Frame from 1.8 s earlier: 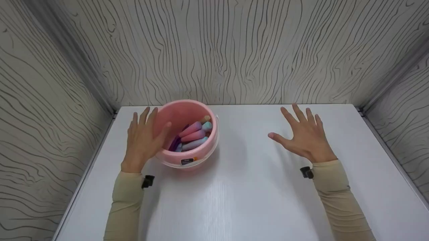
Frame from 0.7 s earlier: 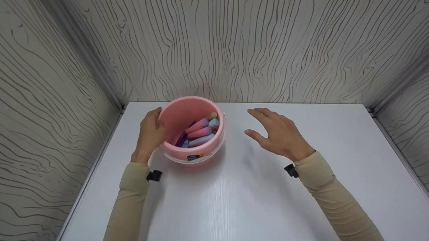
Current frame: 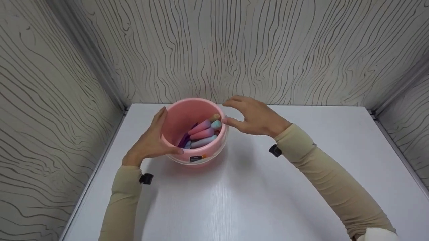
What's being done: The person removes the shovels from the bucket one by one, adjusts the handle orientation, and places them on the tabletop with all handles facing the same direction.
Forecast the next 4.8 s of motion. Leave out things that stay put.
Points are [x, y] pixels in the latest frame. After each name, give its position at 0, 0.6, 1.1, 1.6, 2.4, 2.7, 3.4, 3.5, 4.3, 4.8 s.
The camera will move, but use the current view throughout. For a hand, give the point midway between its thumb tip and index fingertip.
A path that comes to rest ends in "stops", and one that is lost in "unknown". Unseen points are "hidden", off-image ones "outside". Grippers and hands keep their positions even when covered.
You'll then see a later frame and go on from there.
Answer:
purple shovel with pink handle: [192, 131] [192, 131] [192, 131] [184, 138] [184, 137] [187, 130] [196, 118] [199, 116] [223, 113] [233, 117]
right hand: [227, 120] [207, 127] [197, 141] [194, 140] [199, 135] [200, 135] [207, 124] [209, 123] [238, 127] [246, 133]

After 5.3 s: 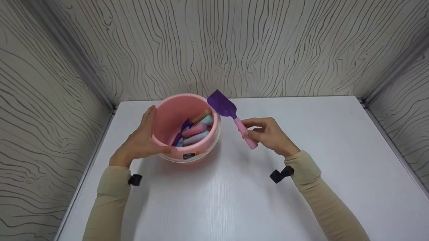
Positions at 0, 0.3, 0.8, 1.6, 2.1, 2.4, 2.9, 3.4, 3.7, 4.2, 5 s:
purple shovel with pink handle: [235, 118] [240, 123] [238, 134] [235, 144] [234, 144] [236, 145] [236, 145] [233, 153] stops
right hand: [245, 135] [247, 140] [243, 151] [239, 157] [238, 159] [239, 161] [238, 166] [240, 161] [237, 146] [212, 119] [191, 142]

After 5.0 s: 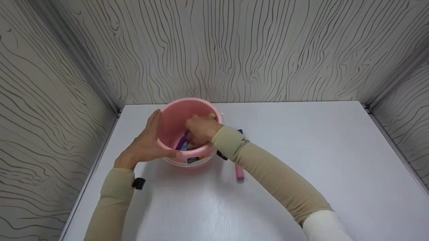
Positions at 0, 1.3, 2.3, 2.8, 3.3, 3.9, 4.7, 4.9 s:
purple shovel with pink handle: [184, 140] [184, 143] [190, 132] [193, 121] [199, 112] [215, 108] [245, 122] [250, 128]
right hand: [195, 145] [194, 140] [198, 135] [202, 132] [214, 122] [229, 123] [255, 139] [260, 145]

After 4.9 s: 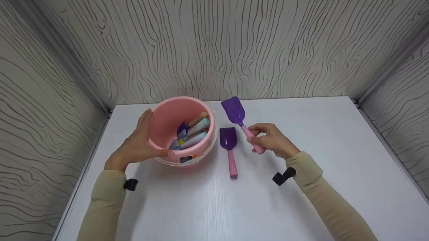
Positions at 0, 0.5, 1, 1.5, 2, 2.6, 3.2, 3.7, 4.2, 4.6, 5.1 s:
purple shovel with pink handle: [242, 125] [248, 139] [251, 146] [250, 148] [249, 149] [249, 150] [247, 135] stops
blue trowel with wooden handle: [190, 125] [190, 125] [190, 125] [190, 125] [190, 125] [190, 125] [190, 125] [190, 125] [190, 125] [190, 125] [177, 130]
right hand: [253, 142] [256, 154] [258, 160] [256, 163] [254, 163] [255, 165] [252, 144] [228, 114] [196, 119] [196, 132] [196, 132]

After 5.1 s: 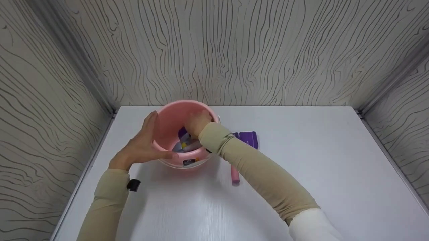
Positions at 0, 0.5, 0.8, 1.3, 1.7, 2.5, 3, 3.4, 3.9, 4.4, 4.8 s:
blue trowel with wooden handle: [185, 131] [185, 130] [187, 125] [191, 119] [197, 115] [210, 112] [223, 112] [234, 113] [248, 117] [261, 131] [263, 139]
right hand: [200, 135] [200, 131] [199, 131] [200, 128] [201, 121] [217, 120] [232, 120] [243, 122] [257, 128] [268, 142] [270, 152]

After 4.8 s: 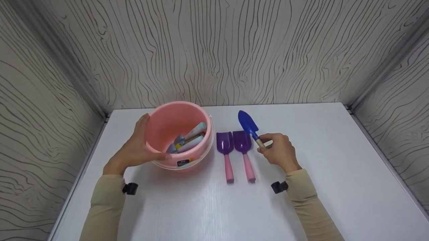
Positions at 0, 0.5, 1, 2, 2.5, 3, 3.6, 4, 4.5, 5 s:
blue trowel with wooden handle: [256, 137] [263, 145] [264, 151] stops
right hand: [264, 150] [269, 158] [271, 162] [269, 164] [269, 164] [271, 159] [251, 130] [224, 117] [203, 120] [194, 138]

